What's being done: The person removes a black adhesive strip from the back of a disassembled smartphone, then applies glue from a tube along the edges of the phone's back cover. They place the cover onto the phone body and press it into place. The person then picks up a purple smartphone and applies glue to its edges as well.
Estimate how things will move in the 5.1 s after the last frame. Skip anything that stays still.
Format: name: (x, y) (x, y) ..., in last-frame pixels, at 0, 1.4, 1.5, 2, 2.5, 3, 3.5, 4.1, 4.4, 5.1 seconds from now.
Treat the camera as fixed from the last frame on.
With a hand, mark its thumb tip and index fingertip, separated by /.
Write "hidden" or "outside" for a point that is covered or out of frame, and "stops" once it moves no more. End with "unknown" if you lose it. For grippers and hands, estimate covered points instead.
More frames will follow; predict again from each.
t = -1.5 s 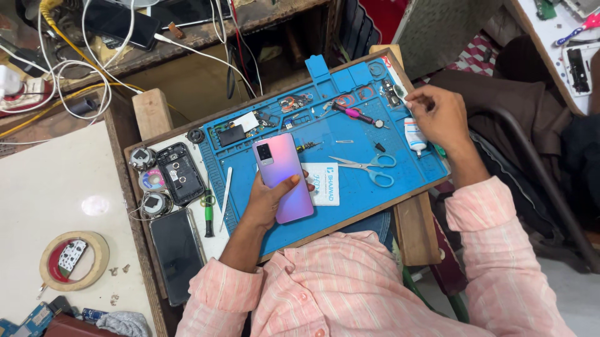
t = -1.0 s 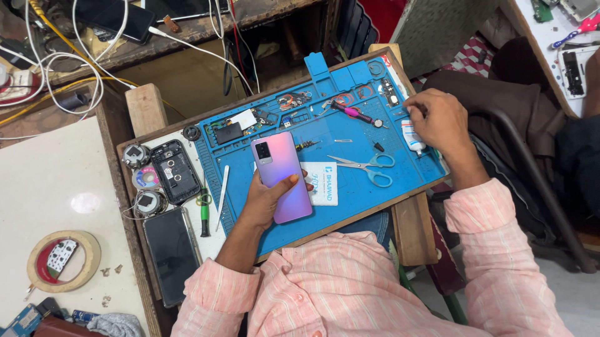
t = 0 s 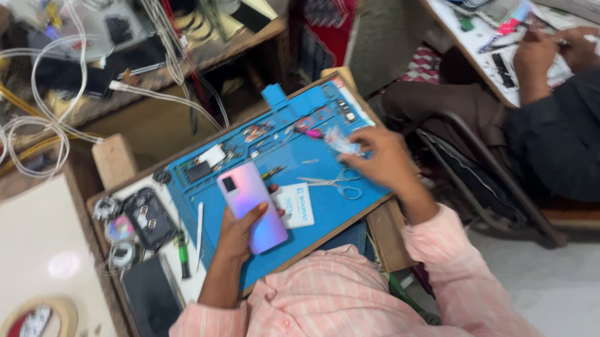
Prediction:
purple smartphone: (252, 208) (243, 210) (248, 210) (270, 204) (265, 204) (264, 201) (265, 201) (265, 203) stops
white glue tube: (341, 142) (268, 193) (273, 192) (291, 183) (288, 180) (285, 180) (286, 179) (283, 179) (282, 178) (278, 180)
small black glue cap: hidden hidden hidden (347, 153) (314, 156) (311, 171) (307, 172) (299, 172) (298, 173) (293, 177)
left hand: (265, 205)/(262, 184) (252, 206)/(249, 188) (259, 204)/(258, 188) (280, 199)/(282, 183) (273, 203)/(277, 182) (273, 199)/(276, 180) (273, 198)/(277, 180) (276, 200)/(273, 182) (276, 198)/(274, 181) (272, 200)/(272, 184)
right hand: (343, 160)/(350, 142) (330, 169)/(325, 155) (334, 167)/(336, 152) (345, 158)/(349, 149) (320, 157)/(321, 150) (312, 175)/(315, 169) (312, 176)/(316, 169) (298, 177)/(300, 175) (296, 178)/(297, 169) (291, 183)/(296, 172)

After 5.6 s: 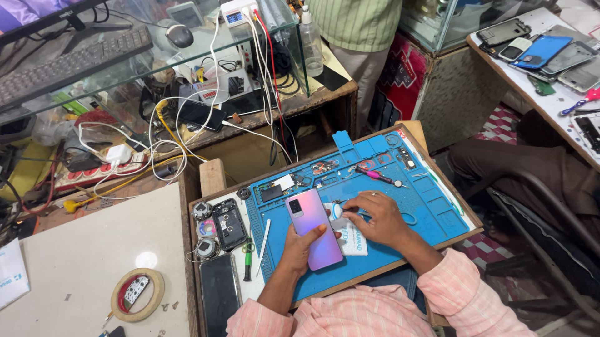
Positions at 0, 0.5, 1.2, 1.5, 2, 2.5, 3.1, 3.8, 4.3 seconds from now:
purple smartphone: (315, 229) (312, 229) (311, 229) (315, 229) (323, 229) (336, 220) (341, 217) (326, 225) (320, 227)
white glue tube: (333, 211) (332, 210) (332, 211) (333, 209) (338, 210) (342, 205) (345, 205) (353, 185) (338, 191)
small black glue cap: (349, 209) (349, 208) (349, 207) (349, 206) (352, 209) (358, 202) (362, 200) (360, 199) (358, 198)
left hand: (324, 225)/(327, 212) (321, 225)/(324, 214) (322, 225)/(325, 213) (326, 225)/(327, 213) (333, 226)/(334, 211) (347, 217)/(349, 205) (351, 215)/(353, 202) (336, 222)/(336, 207) (329, 225)/(333, 210)
right hand: (344, 217)/(348, 206) (338, 217)/(342, 206) (339, 214)/(345, 209) (347, 213)/(347, 202) (352, 212)/(353, 203) (368, 205)/(365, 191) (367, 204)/(363, 189) (368, 197)/(370, 178) (386, 162)/(380, 157)

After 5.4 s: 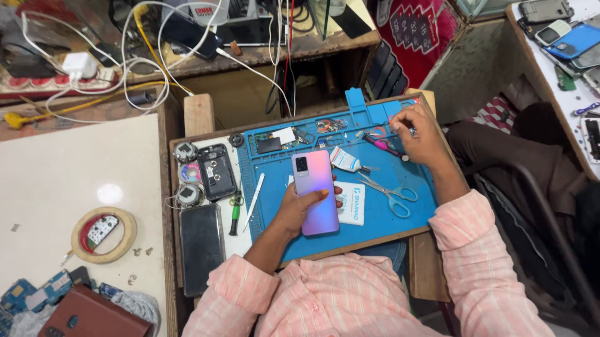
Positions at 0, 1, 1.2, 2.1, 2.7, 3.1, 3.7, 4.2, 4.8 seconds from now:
purple smartphone: (315, 193) (329, 186) (330, 186) (331, 175) (330, 173) (331, 182) (332, 198) (311, 178) (312, 180)
red rubber band: (397, 126) hidden hidden hidden hidden hidden (350, 172) (322, 170) (322, 172)
left hand: (326, 192)/(331, 178) (339, 186)/(345, 171) (337, 183)/(343, 167) (307, 154)/(346, 152) (320, 157)/(347, 154) (335, 178)/(340, 164) (338, 200)/(336, 173) (317, 177)/(315, 161) (319, 178)/(319, 165)
right hand: (396, 126)/(396, 125) (408, 223)/(393, 227) (370, 187)/(372, 153) (342, 221)/(349, 146) (339, 219)/(346, 148) (358, 187)/(361, 150) (350, 186)/(337, 164) (333, 210)/(324, 190) (338, 202)/(329, 182)

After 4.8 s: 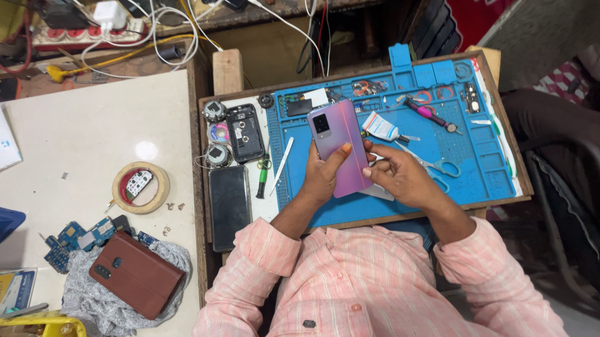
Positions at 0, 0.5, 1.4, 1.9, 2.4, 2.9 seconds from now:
purple smartphone: (340, 148) (368, 165) (369, 169) (368, 171) (334, 147) (336, 148)
red rubber band: (352, 140) (382, 147) (382, 153) (383, 157) (348, 146) (348, 149)
left hand: (349, 146)/(349, 132) (379, 165)/(367, 128) (378, 172)/(366, 132) (373, 173)/(368, 132) (335, 143)/(350, 132) (334, 143)/(347, 130)
right hand: (366, 173)/(358, 151) (382, 156)/(393, 128) (354, 179)/(362, 133) (396, 143)/(408, 115) (358, 199)/(370, 152) (361, 192)/(367, 155)

